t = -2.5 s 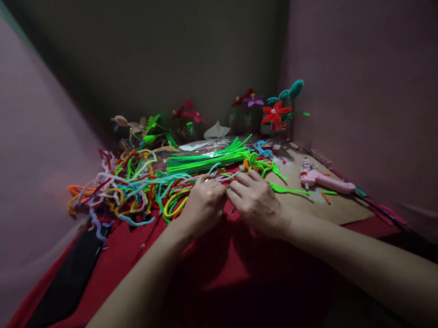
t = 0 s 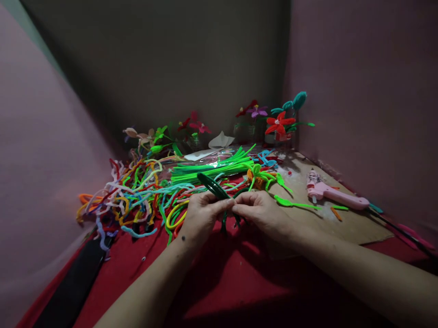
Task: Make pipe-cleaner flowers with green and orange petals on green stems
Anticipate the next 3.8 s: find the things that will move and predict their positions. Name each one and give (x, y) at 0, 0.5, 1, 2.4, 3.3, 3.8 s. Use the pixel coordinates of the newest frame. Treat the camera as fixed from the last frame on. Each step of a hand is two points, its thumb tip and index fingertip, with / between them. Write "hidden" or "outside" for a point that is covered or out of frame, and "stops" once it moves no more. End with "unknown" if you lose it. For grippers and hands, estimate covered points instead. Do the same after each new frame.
dark green pipe-cleaner leaf: (215, 188) (214, 181) (217, 192) (222, 186) (224, 193) (222, 185)
left hand: (235, 201)/(230, 211) (228, 193)/(226, 201) (223, 188)/(220, 192) (229, 192)/(222, 204) (218, 184)/(214, 185) (232, 198)/(223, 207)

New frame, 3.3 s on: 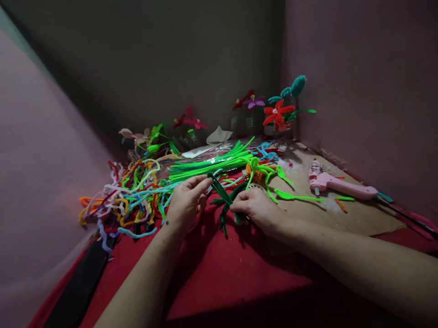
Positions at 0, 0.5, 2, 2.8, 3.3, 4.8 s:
dark green pipe-cleaner leaf: (220, 190) (217, 181) (233, 187) (234, 186) hidden (231, 183)
bright green pipe-cleaner flower: (260, 169) (260, 169) (260, 169) (260, 169) (252, 161) (268, 151)
left hand: (213, 180)/(210, 182) (228, 194)/(219, 204) (242, 208)/(238, 207) (228, 202)/(230, 197) unknown
right hand: (234, 210)/(236, 217) (228, 211)/(232, 219) (218, 272)/(223, 267) (234, 219)/(248, 226) (254, 179)/(252, 178) (248, 182)/(243, 182)

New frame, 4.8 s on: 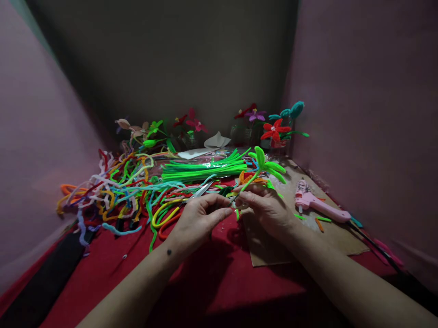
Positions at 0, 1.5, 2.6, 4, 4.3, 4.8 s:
dark green pipe-cleaner leaf: (224, 191) (224, 191) (219, 201) (219, 189) (222, 175) (219, 188)
bright green pipe-cleaner flower: (263, 166) (264, 172) (259, 168) (261, 177) stops
white perforated thread spool: (242, 202) (246, 210) (248, 215) (242, 213) stops
left hand: (234, 210)/(234, 209) (233, 211)/(230, 217) (211, 208)/(209, 211) (224, 200)/(227, 204) (222, 195)/(222, 196) (228, 203)/(231, 202)
right hand: (241, 194)/(237, 194) (242, 203)/(234, 202) (243, 200)/(241, 203) (236, 203)/(238, 213) (237, 203)/(240, 213) (236, 204)/(240, 216)

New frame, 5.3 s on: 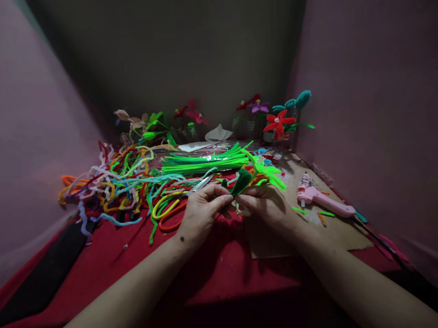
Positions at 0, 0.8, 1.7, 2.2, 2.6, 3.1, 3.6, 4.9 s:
dark green pipe-cleaner leaf: (240, 183) (237, 171) (234, 168) (238, 168) (240, 167) (238, 168) (245, 171) (258, 178)
bright green pipe-cleaner flower: (261, 171) (258, 166) (257, 166) (260, 167) (261, 167) (258, 167) (257, 163) (263, 159)
right hand: (237, 199)/(244, 212) (235, 197)/(241, 208) (233, 201)/(231, 209) (231, 202)/(231, 210) (233, 201)/(236, 207) (234, 200)/(230, 201) (236, 197)/(237, 194) (237, 195)/(240, 202)

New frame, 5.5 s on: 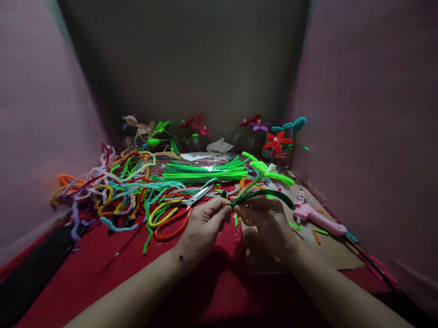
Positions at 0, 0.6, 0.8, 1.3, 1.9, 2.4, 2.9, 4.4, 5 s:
dark green pipe-cleaner leaf: (264, 193) (257, 195) (253, 190) (249, 186) (243, 175) (247, 185) (247, 185) (238, 173) (228, 169)
bright green pipe-cleaner flower: (264, 173) (269, 176) (269, 173) (265, 172) (263, 169) (264, 172) (255, 169) (254, 162) (242, 163)
white perforated thread spool: hidden (248, 219) (247, 216) (248, 210) hidden hidden hidden hidden hidden
left hand: (233, 208)/(233, 218) (236, 216)/(232, 227) (237, 215)/(238, 221) (233, 209)/(229, 222) (235, 216)/(236, 226) (233, 215)/(228, 224) (228, 209)/(230, 223) (231, 212)/(234, 226) (222, 203)/(224, 210)
right hand: (235, 208)/(236, 209) (239, 214)/(239, 209) (236, 209)/(240, 208) (232, 220)/(231, 209) (238, 209)/(240, 204) (235, 213)/(233, 203) (228, 206)/(228, 205) (232, 207)/(230, 199) (223, 197)/(226, 203)

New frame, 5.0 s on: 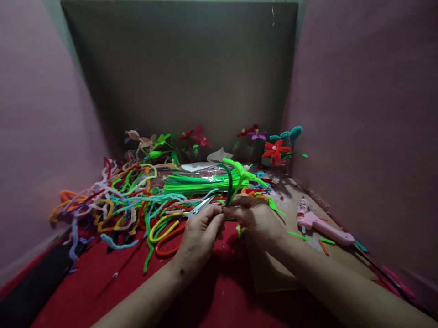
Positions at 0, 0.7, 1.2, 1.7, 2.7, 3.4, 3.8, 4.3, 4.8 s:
dark green pipe-cleaner leaf: (230, 180) (244, 189) (239, 190) (243, 188) (244, 191) (252, 186) (247, 186) (248, 185) (244, 189)
bright green pipe-cleaner flower: (243, 174) (252, 173) (244, 171) (252, 173) (250, 171) (252, 170) (254, 170) (263, 180) (260, 175)
left hand: (225, 215)/(228, 222) (228, 217)/(229, 223) (224, 213)/(224, 219) (227, 215)/(227, 224) (230, 222)/(230, 233) (232, 220)/(232, 232) (230, 217)/(230, 227) (231, 221)/(228, 232) (227, 224)/(230, 235)

